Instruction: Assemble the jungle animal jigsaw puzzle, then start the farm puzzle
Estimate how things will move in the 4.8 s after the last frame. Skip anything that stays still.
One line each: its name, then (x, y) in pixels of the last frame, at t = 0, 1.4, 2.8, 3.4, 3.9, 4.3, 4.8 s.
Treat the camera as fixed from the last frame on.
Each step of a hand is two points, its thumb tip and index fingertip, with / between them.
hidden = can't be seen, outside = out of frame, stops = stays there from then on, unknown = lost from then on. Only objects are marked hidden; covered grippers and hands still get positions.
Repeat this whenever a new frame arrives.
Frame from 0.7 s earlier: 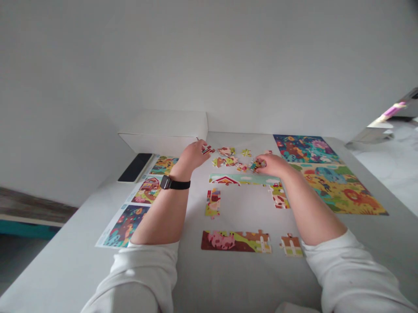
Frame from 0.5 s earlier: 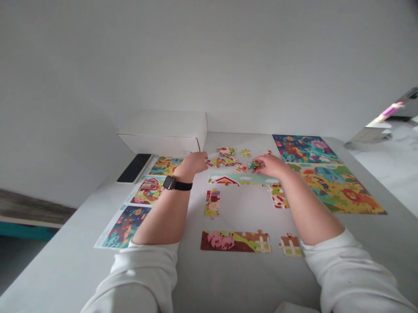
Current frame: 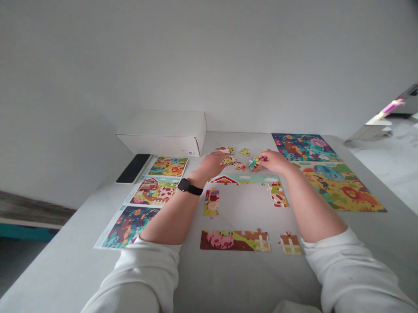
teal and red puzzle piece: (253, 163) (266, 152) (277, 148) (269, 162) stops
left hand: (225, 164)/(231, 158) (217, 164)/(220, 158) (217, 161)/(222, 157) (220, 155)/(218, 144) (225, 150)/(227, 148) (231, 147)/(236, 146) (222, 155)/(226, 146)
right hand: (260, 163)/(257, 162) (273, 155)/(271, 157) (282, 153)/(280, 154) (274, 158)/(274, 161) (272, 155)/(271, 157) stops

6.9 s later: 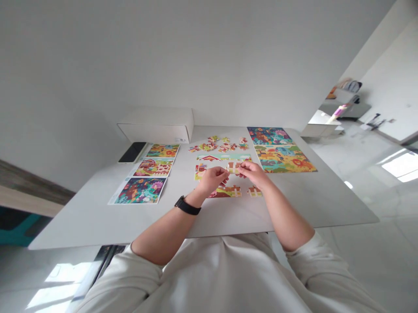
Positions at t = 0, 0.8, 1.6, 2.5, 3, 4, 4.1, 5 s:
white fence edge puzzle piece: (233, 167) (247, 187) (247, 191) stops
left hand: (232, 172)/(227, 177) (233, 188)/(233, 188) (234, 195)/(240, 193) (234, 195)/(240, 194) (234, 195)/(240, 194) (234, 196)/(240, 193) (234, 196)/(241, 190) (197, 130)/(193, 140)
right hand: (236, 169)/(239, 172) (245, 185)/(249, 181) (247, 187)/(250, 185) (261, 196)/(257, 187) (263, 193)/(258, 187) (259, 196)/(253, 192) (260, 193)/(253, 189) (231, 155)/(228, 154)

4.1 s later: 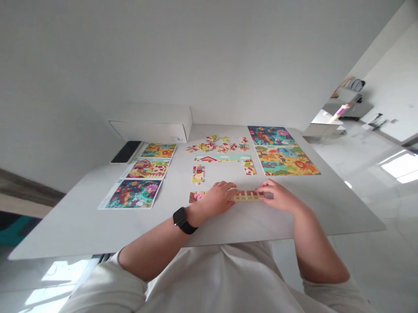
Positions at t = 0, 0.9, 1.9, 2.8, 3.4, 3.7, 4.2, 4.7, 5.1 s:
brown and cream edge puzzle piece: hidden hidden hidden (221, 136) (229, 160) (233, 162) (251, 166) (256, 183) (254, 183)
left hand: (233, 201)/(241, 194) (195, 130)/(191, 140) (190, 128)/(190, 133) (197, 130)/(197, 132) (226, 157)/(225, 158) (229, 158)/(228, 161) (240, 172)/(241, 167) (248, 200)/(253, 189) (247, 198)/(251, 190)
right hand: (261, 198)/(254, 193) (230, 156)/(227, 155) (219, 141)/(220, 135) (218, 141)/(212, 130) (234, 163)/(234, 151) (238, 160)/(238, 161) (252, 168)/(253, 165) (257, 185)/(259, 182) (258, 183)/(256, 182)

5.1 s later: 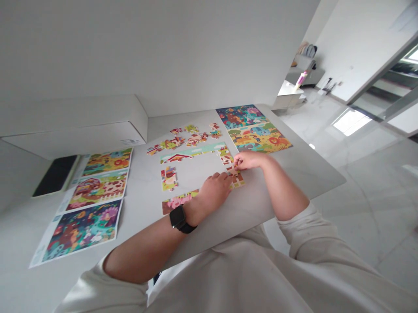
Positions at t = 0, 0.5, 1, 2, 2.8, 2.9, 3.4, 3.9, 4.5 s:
left hand: (229, 190)/(232, 180) (226, 185)/(230, 176) (226, 183)/(232, 173) (226, 184)/(232, 174) (225, 184)/(232, 175) (226, 185)/(232, 175) (172, 176)/(173, 168) (168, 188)/(169, 178) (167, 190)/(169, 177)
right hand: (237, 170)/(235, 170) (235, 168)/(234, 165) (235, 167)/(234, 164) (231, 166)/(227, 166) (233, 168)/(231, 167) (233, 168)/(230, 166) (229, 165)/(227, 165) (209, 180)/(207, 184) (210, 179)/(207, 182)

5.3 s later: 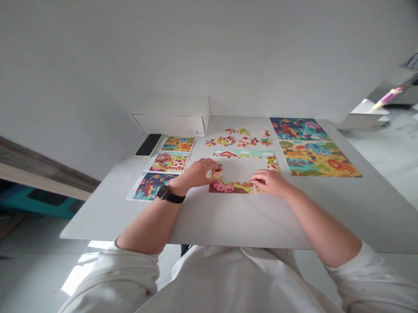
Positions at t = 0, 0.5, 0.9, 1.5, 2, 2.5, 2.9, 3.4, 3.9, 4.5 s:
red barn window puzzle piece: hidden hidden hidden hidden hidden hidden (230, 131) (227, 122) (225, 142) (227, 150)
left hand: (218, 179)/(221, 168) (216, 180)/(221, 168) (216, 180)/(222, 169) (216, 171)/(220, 167) (220, 138)/(216, 144) (229, 134)/(226, 128) (229, 137)/(228, 132) (224, 122)/(222, 124) (220, 143)/(215, 147) (224, 153)/(220, 156)
right hand: (254, 181)/(250, 183) (252, 183)/(247, 184) (252, 186)/(248, 185) (252, 185)/(248, 185) (261, 169)/(255, 170) (263, 168)/(257, 169) (264, 166)/(258, 166) (266, 164)/(260, 164) (245, 147)/(243, 144) (231, 155)/(232, 160)

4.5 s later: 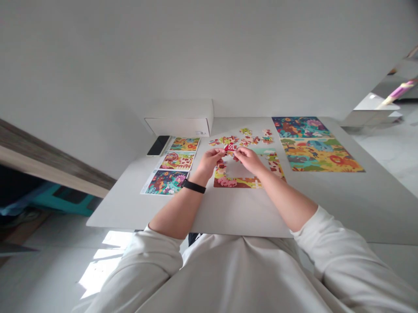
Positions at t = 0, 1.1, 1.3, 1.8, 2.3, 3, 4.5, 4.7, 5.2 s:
red barn window puzzle piece: (230, 148) (219, 145) (221, 151) (220, 158) stops
left hand: (227, 151)/(223, 154) (218, 150)/(216, 152) (220, 153)/(217, 155) (217, 158)/(216, 154) (217, 159)/(216, 154) (219, 160)/(218, 156) (222, 166)/(225, 156) (221, 167)/(224, 156) (218, 164)/(223, 157)
right hand: (233, 152)/(235, 158) (228, 152)/(222, 142) (227, 157)/(221, 150) (228, 161)/(221, 154) (228, 160)/(222, 156) (226, 161)/(223, 160) (277, 160)/(269, 152) stops

